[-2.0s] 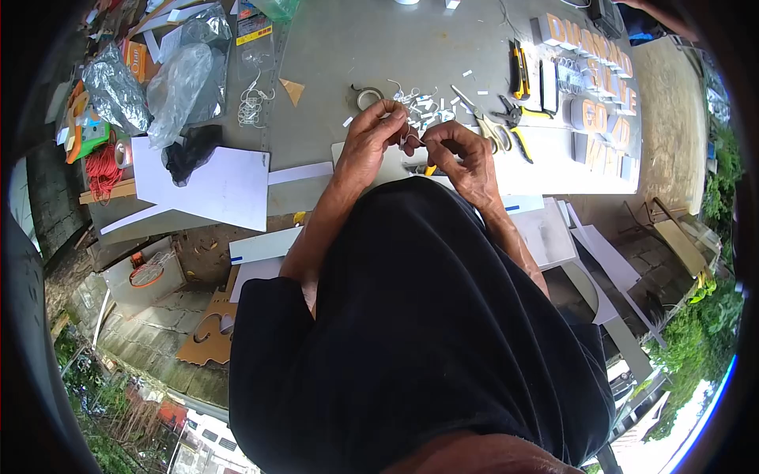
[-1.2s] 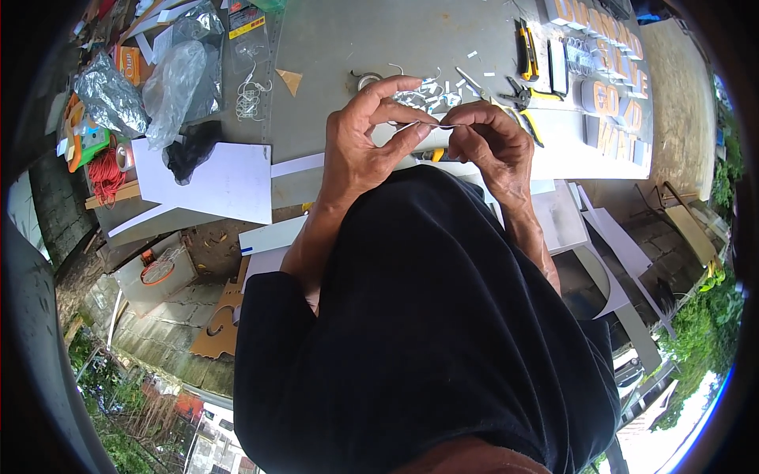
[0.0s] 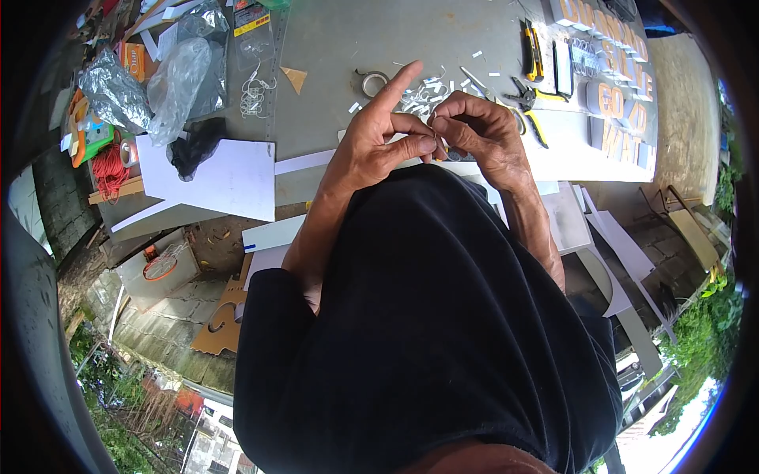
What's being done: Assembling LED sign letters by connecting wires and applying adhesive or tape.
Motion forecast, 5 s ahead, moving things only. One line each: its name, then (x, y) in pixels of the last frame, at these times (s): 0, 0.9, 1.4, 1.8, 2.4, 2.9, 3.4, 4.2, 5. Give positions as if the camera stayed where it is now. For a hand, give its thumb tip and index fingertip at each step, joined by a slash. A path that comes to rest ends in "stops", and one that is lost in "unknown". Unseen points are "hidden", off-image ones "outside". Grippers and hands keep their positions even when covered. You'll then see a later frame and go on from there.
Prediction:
white LED module string: (425, 102) (404, 99) (361, 115) (397, 94) (417, 96) (408, 97) (407, 97) (377, 78) (360, 119)
left hand: (434, 142)/(418, 71) (360, 131)/(350, 90) (317, 137)/(297, 90) (323, 139)/(299, 85) (332, 141)/(313, 87) (351, 107)/(348, 107) (365, 130)/(367, 118) (260, 151)/(265, 138) (417, 103)/(417, 104)
right hand: (441, 123)/(436, 124) (440, 134)/(436, 131) (424, 76)/(404, 73) (491, 37)/(456, 25) (522, 45)/(493, 40) (400, 139)/(389, 120) (407, 120)/(378, 104) (535, 11)/(511, 1) (407, 126)/(405, 136)

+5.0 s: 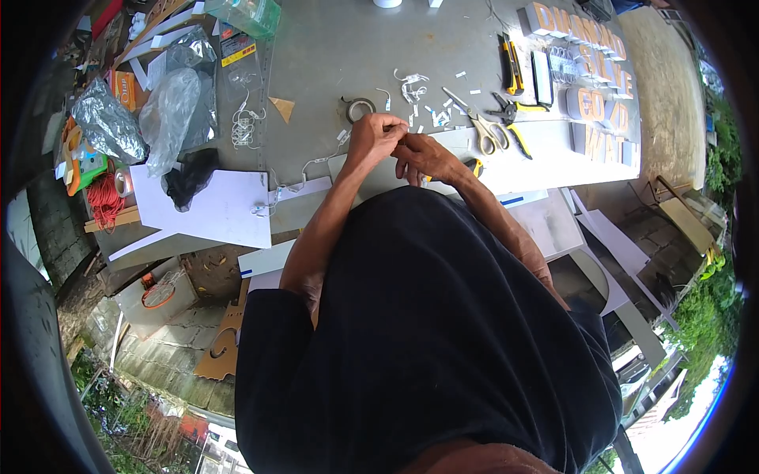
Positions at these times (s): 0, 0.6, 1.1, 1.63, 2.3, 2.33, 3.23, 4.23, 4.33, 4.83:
white LED module string: (350, 145) (386, 151) (379, 150) (330, 150) (329, 152) (329, 153) (322, 159) stops
left hand: (403, 126)/(403, 126) (372, 171)/(379, 157) (338, 183)/(345, 176) (394, 104)/(416, 110) (395, 129)/(413, 123) (395, 130)/(414, 125) (425, 142)/(419, 113) (411, 129)/(410, 117) (413, 125)/(410, 113) (413, 128)/(409, 123)
right hand: (395, 149)/(394, 159) (456, 82)/(437, 77) (467, 70)/(455, 55) (418, 133)/(409, 127) (420, 121)/(403, 116) (421, 119)/(405, 113) (438, 122)/(427, 124) (431, 125)/(428, 126) (427, 129)/(425, 129) (425, 131)/(418, 114)

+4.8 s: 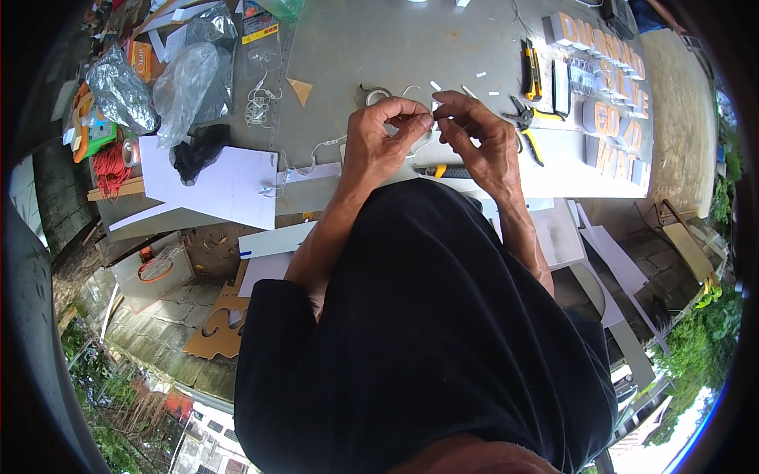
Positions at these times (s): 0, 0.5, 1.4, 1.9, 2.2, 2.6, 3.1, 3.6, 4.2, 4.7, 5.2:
white LED module string: (336, 141) (335, 141) (394, 150) (336, 140) stops
left hand: (430, 121)/(426, 116) (427, 121)/(428, 118) (401, 105)/(407, 104) (434, 128)/(433, 99) (441, 133)/(438, 121) (431, 126)/(430, 122) (435, 128)/(432, 125) (436, 142)/(433, 143) (436, 141)/(437, 139) (429, 129)/(431, 126) (433, 152)/(436, 149)
right hand: (442, 125)/(437, 107) (441, 128)/(439, 114) (447, 140)/(444, 135) (453, 131)/(451, 124) (460, 127)/(458, 118) (453, 129)/(452, 114) (451, 134)/(451, 125) (505, 115)/(507, 111) (454, 144)/(453, 125) (454, 146)/(458, 141) (451, 144)/(444, 130)

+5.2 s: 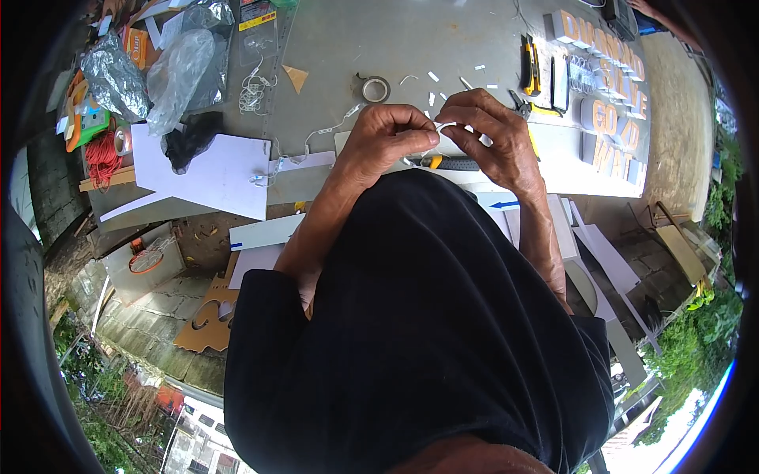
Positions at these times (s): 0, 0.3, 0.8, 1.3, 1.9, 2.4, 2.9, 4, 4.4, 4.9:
white LED module string: (334, 128) (335, 127) (337, 125) (338, 125) (349, 116) (356, 112) (359, 114) (393, 120) (332, 117) (333, 127)
short white wire: (521, 15) (521, 15) (521, 15) (521, 15) (521, 15) (521, 15) (521, 15) (520, 5) (433, 122) (450, 120)
left hand: (429, 141)/(432, 138) (436, 133)/(437, 129) (437, 140)/(436, 138) (416, 134)/(419, 134) (409, 142)/(409, 144) (393, 147)/(391, 150) (379, 134)/(379, 134) (404, 94)/(411, 94) (430, 85)/(435, 90) (449, 144)/(448, 147)
right hand: (448, 132)/(441, 118) (453, 133)/(450, 121) (457, 144)/(449, 132) (547, 95)/(548, 98) (421, 162)/(420, 154) (411, 170)/(409, 164) (506, 79)/(506, 73) (529, 36)/(522, 36) (452, 134)/(450, 124) (458, 110)/(459, 86)

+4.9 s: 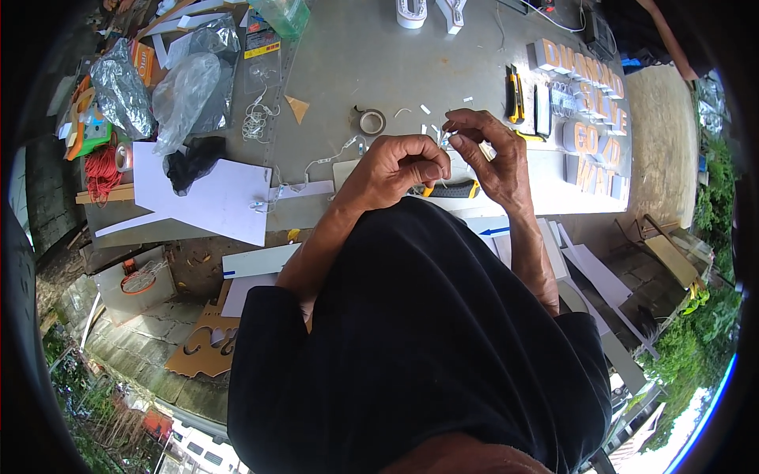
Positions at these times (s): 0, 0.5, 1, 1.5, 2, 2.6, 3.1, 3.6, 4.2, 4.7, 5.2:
white LED module string: (338, 154) (339, 154) (339, 153) (340, 154) (336, 156) (329, 160) (324, 162) (335, 159) stops
short white wire: (444, 148) (431, 149) (437, 153) (432, 154) (434, 153) (451, 150) (432, 178) (434, 164) (439, 166) (438, 161) (438, 168)
left hand: (442, 170)/(441, 173) (421, 129)/(438, 138) (433, 144)/(435, 145) (423, 135)/(425, 136) (414, 130)/(417, 130) (404, 132)/(416, 119) (411, 132)/(417, 127) (434, 146)/(432, 137) (439, 151)/(442, 146) (432, 141)/(432, 141) (443, 153)/(440, 153)
right hand: (450, 139)/(451, 117) (456, 148)/(459, 143) (448, 161)/(450, 155) (446, 174)/(446, 170) (452, 171)/(456, 168) (482, 163)/(485, 159) (464, 183)/(466, 178) (460, 162)/(452, 154) (458, 162)/(451, 154) (458, 157)/(457, 146) (459, 162)/(458, 151)

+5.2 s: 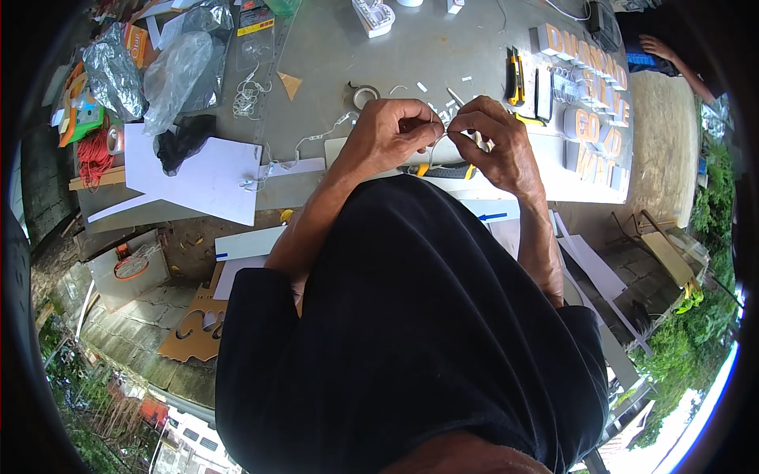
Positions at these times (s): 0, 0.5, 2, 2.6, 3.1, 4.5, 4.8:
white LED module string: (330, 130) (330, 130) (330, 126) (329, 126) (327, 127) (311, 135) (318, 128)
short white wire: (434, 145) (439, 131) (429, 133) (426, 125) (422, 122) (388, 132) (394, 128)
left hand: (439, 130)/(436, 129) (446, 138)/(444, 128) (429, 140)/(434, 139) (426, 133)/(427, 133) (421, 129)/(422, 126) (396, 137)/(396, 134) (397, 132)/(396, 129)
right hand: (456, 139)/(455, 127) (458, 139)/(460, 131) (450, 156)/(443, 136) (444, 145)/(442, 127) (440, 134)/(439, 123) outside outside

